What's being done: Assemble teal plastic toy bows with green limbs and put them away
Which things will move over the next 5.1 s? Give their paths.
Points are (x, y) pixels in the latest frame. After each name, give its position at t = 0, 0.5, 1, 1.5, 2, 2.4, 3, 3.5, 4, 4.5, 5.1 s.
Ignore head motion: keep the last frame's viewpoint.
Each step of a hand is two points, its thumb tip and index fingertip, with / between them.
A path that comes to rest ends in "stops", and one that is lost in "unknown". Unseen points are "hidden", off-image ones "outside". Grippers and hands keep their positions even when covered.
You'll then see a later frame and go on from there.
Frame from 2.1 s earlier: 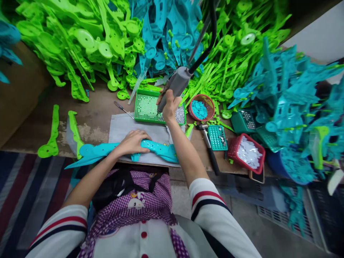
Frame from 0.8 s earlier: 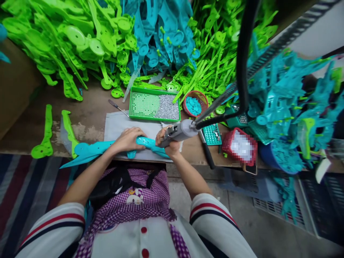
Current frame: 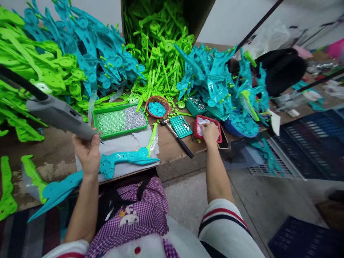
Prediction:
grey electric screwdriver: (63, 117) (53, 102) (59, 109) (58, 111) (42, 111) (41, 114) (38, 113) (5, 97) stops
teal toy bow with green limbs: (109, 162) (109, 162) (109, 162) (109, 162) (109, 162) (109, 162) (109, 162) (117, 161) (121, 162) stops
left hand: (98, 134)/(86, 132) (91, 125)/(77, 122) (96, 130)/(84, 127) (97, 132)/(83, 128) (83, 134)/(66, 125) (81, 137)/(64, 128) (82, 139)/(63, 127) (44, 190)/(27, 184) (40, 208)/(39, 194) (20, 207)/(29, 201) (22, 204)/(30, 200)
right hand: (201, 125)/(201, 125) (209, 126)/(207, 125) (210, 128)/(209, 127) (201, 125)/(201, 125) (126, 150)/(128, 153) (127, 152)/(129, 155) (127, 152)/(129, 156) (69, 195)/(72, 196) (61, 200)/(64, 210) (63, 199)/(64, 214) (64, 196)/(70, 205)

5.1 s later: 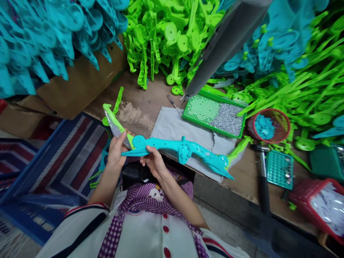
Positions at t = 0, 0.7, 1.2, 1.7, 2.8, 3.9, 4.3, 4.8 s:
teal toy bow with green limbs: (184, 150) (181, 148) (176, 145) (179, 143) (178, 134) (173, 140) (166, 137) (161, 136)
left hand: (127, 131)/(126, 130) (118, 122)/(127, 127) (120, 118)/(127, 124) (127, 114)/(125, 115) (243, 177)/(234, 170) (178, 146)/(180, 140) (166, 147)/(173, 139) (163, 150)/(169, 139)
right hand: (146, 145)/(143, 154) (250, 159)/(251, 158) (258, 145)/(254, 153) (289, 159)/(272, 161) (302, 169)/(271, 161) (284, 177)/(274, 167) (251, 174)/(235, 178) (273, 171)/(266, 168)

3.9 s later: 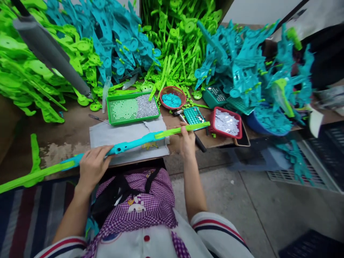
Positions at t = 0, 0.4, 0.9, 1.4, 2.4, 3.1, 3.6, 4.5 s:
teal toy bow with green limbs: (119, 148) (117, 149) (109, 152) (109, 178) (115, 165) (121, 144) (119, 148) (117, 153)
small hammer with black handle: (192, 133) (192, 133) (192, 133) (192, 133) (192, 133) (192, 133) (185, 128) (160, 153)
left hand: (112, 153)/(113, 146) (111, 158)/(115, 148) (103, 164)/(109, 150) (92, 190)/(104, 173) (101, 177)/(110, 158) (116, 152)/(123, 141) (115, 156)/(122, 147) (114, 164)/(120, 153)
right hand: (181, 125)/(179, 122) (173, 135)/(172, 144) (184, 124)/(181, 125) unknown

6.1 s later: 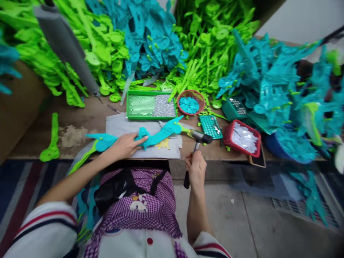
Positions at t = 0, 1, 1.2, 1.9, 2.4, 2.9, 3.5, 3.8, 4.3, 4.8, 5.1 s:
teal toy bow with green limbs: (142, 138) (142, 137) (141, 138) (134, 139) (136, 137) (147, 134) (150, 147) (145, 149) (141, 141) stops
small hammer with black handle: (194, 156) (121, 151) (116, 157) (113, 123) (117, 131) (121, 128) stops
left hand: (140, 147)/(146, 139) (79, 164)/(83, 168) (79, 163)/(84, 166) (66, 173)/(59, 169) (56, 166)/(48, 164) (52, 162)/(40, 162) (81, 166)/(47, 158) (103, 165)/(112, 153) (96, 156)/(100, 141) (90, 154)/(88, 143) (100, 148)/(101, 144)
right hand: (196, 149)/(185, 157) (110, 155)/(115, 150) (101, 161)/(108, 156) (99, 126)/(106, 124) (106, 135)/(107, 130) (165, 132)/(162, 125) (163, 138)/(161, 136) (158, 141)/(158, 143) (139, 150)/(134, 145) (141, 145)/(137, 141) (140, 145)/(137, 141)

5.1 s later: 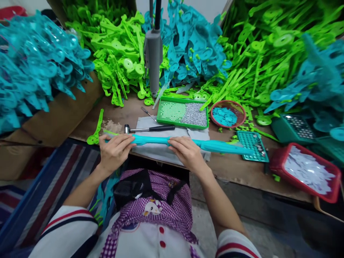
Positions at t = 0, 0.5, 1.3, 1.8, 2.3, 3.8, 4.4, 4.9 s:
teal toy bow with green limbs: (169, 141) (165, 141) (170, 138) (166, 135) (164, 146) (159, 139) (158, 135) (159, 129)
left hand: (133, 142)/(134, 139) (103, 140)/(102, 138) (161, 137)/(158, 133) (158, 135)/(154, 134) (153, 146)/(154, 143) (148, 142)/(155, 135) (149, 137)/(154, 133) (150, 129)/(150, 125)
right hand: (168, 147)/(166, 143) (166, 147)/(163, 142) (205, 142)/(199, 138) (209, 147)/(207, 142) (201, 165)/(198, 158) (176, 143)/(170, 136) (172, 138)/(167, 134) (207, 148)/(206, 140)

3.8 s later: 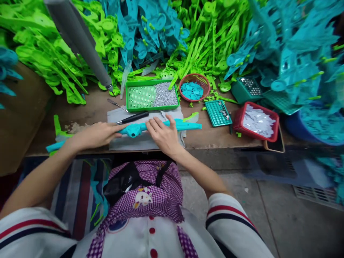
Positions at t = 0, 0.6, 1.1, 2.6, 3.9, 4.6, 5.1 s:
teal toy bow with green limbs: (133, 130) (131, 126) (131, 119) (138, 142) (138, 138) (132, 132) (128, 124)
small hammer with black handle: (124, 121) (124, 121) (124, 121) (124, 121) (164, 148) (128, 119) (128, 119)
left hand: (122, 136)/(129, 127) (121, 131)/(128, 125) (120, 122)/(122, 117) (125, 148)/(131, 137) (125, 143)/(132, 134) (118, 138)/(128, 127) (116, 128)/(121, 121)
right hand: (150, 129)/(143, 124) (145, 125)/(140, 122) (178, 125)/(176, 118) (168, 131)/(164, 126) (168, 155)/(162, 145) (145, 110)/(138, 102) (189, 122)/(187, 112)

